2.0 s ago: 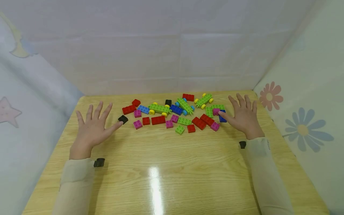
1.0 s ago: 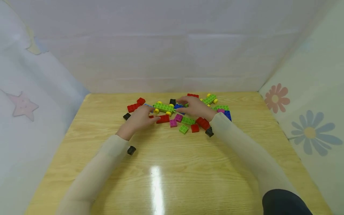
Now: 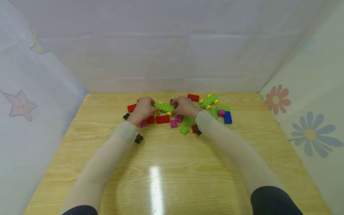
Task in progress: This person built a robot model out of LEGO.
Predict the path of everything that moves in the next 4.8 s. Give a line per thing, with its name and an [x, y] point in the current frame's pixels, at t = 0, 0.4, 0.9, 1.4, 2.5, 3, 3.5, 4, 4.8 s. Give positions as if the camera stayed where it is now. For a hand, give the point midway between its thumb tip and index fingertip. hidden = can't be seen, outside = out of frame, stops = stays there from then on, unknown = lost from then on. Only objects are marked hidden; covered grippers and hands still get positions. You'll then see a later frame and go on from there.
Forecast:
green car base with yellow wheels: [164, 108] [164, 108] [163, 108] [161, 107] [164, 121] [170, 138] [171, 141] [170, 142] [168, 141]
left hand: [153, 107] [153, 108] [153, 109] [151, 107] [151, 119] [158, 133] [161, 136] [161, 135] [157, 142]
right hand: [166, 109] [165, 110] [165, 110] [163, 109] [163, 126] [166, 142] [167, 146] stops

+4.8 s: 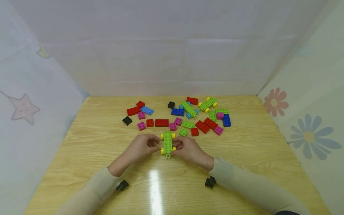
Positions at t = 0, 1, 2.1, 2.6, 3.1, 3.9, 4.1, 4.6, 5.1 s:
right hand: [166, 148] [164, 148] [164, 147] [169, 144] [184, 138] [212, 126] [214, 125] [218, 126] [217, 129]

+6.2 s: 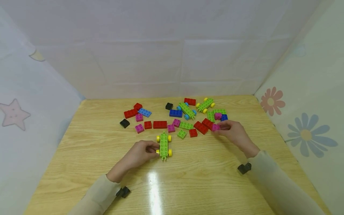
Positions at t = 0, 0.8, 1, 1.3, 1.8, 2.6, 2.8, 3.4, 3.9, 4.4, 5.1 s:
pink square brick: [216, 128] [196, 129] [188, 132] [179, 133] [169, 136] [164, 138] stops
right hand: [211, 128] [192, 131] [184, 132] [175, 133] [164, 137] [159, 139] stops

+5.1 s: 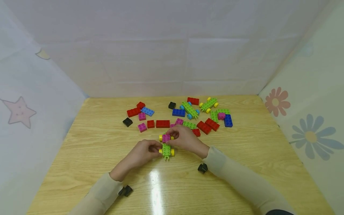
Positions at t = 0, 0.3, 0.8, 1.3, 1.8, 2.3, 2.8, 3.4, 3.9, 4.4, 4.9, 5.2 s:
lime green rectangular brick: [214, 116] [214, 116] [214, 116] [214, 116] [214, 116] [214, 116] [214, 115] [214, 116] [216, 113] [212, 112] [203, 115] [196, 120]
right hand: [161, 139] [161, 139] [167, 130] [180, 122] [197, 113] [207, 112] [209, 114] [209, 116] [210, 113] [206, 112] [198, 116] [190, 120]

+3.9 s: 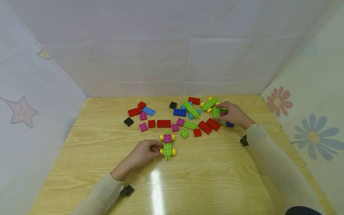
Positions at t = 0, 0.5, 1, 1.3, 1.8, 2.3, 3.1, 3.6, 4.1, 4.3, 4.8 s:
lime green rectangular brick: [217, 113] [213, 112] [204, 115] [197, 120] [183, 126] [172, 133] [167, 137] stops
right hand: [211, 112] [207, 112] [199, 116] [191, 120] [176, 126] [166, 134] [161, 138] stops

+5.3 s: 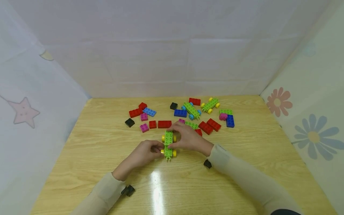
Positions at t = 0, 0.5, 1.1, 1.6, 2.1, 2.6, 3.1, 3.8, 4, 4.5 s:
right hand: [162, 139] [162, 139] [162, 139] [163, 137] [166, 134] [168, 130] [170, 127] [174, 122] [177, 122] [185, 125]

